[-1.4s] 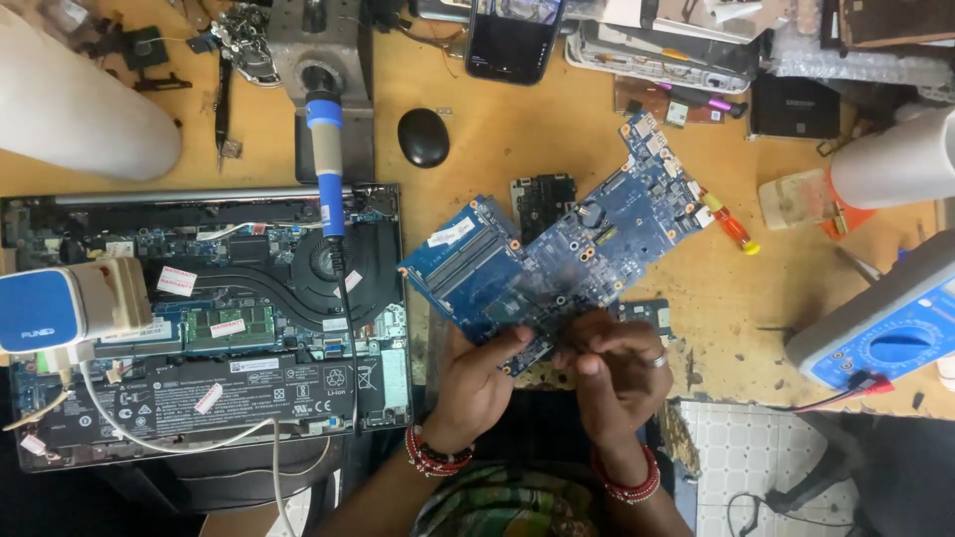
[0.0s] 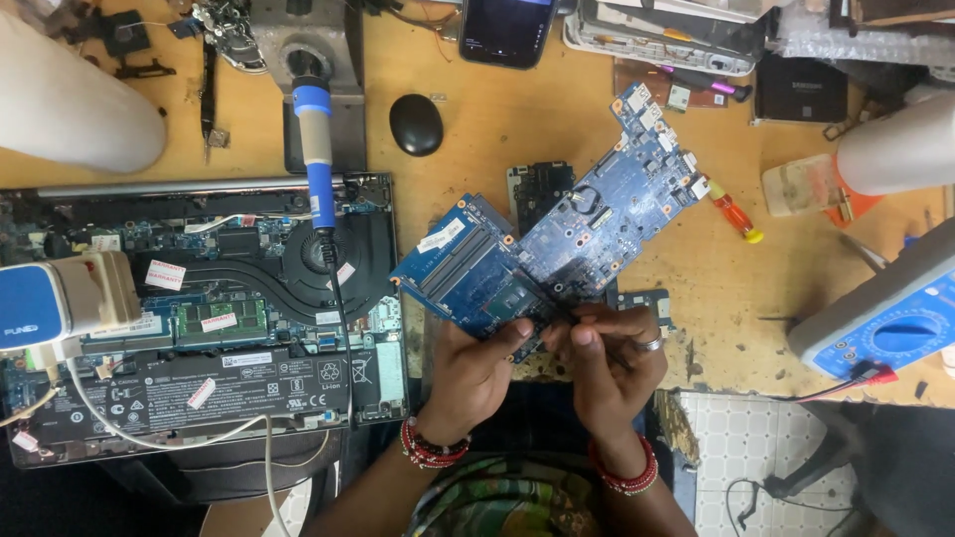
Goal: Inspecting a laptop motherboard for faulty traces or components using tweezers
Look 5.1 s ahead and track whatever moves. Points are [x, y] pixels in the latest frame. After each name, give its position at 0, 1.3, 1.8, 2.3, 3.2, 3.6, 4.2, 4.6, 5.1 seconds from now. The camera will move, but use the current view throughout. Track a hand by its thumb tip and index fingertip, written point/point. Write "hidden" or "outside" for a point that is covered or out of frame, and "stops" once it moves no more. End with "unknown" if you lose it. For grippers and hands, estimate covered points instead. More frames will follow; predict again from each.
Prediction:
left hand: [526, 326]/[490, 254] [538, 323]/[496, 255] [538, 322]/[498, 255] [533, 324]/[498, 263] [536, 323]/[502, 260] [538, 324]/[503, 260] [534, 320]/[509, 262] [535, 321]/[513, 263] [535, 320]/[504, 262]

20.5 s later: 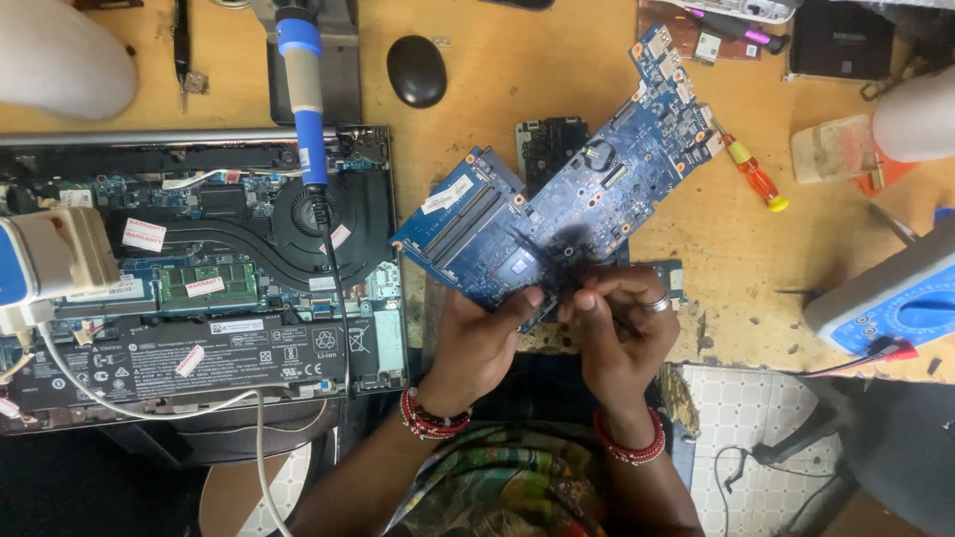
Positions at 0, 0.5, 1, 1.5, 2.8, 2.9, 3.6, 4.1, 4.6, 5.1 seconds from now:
black tweezers: [555, 270] [553, 273] [540, 279] [537, 282] [552, 273] [555, 273] [560, 271] [560, 275] [558, 275] [553, 282]
right hand: [585, 291]/[586, 292] [581, 292]/[581, 291] [564, 299]/[573, 298] [559, 302]/[568, 301] [580, 294]/[582, 294] [574, 295]/[580, 298] [594, 293]/[593, 297] [593, 293]/[593, 295] [592, 292]/[591, 300] [587, 298]/[590, 306]

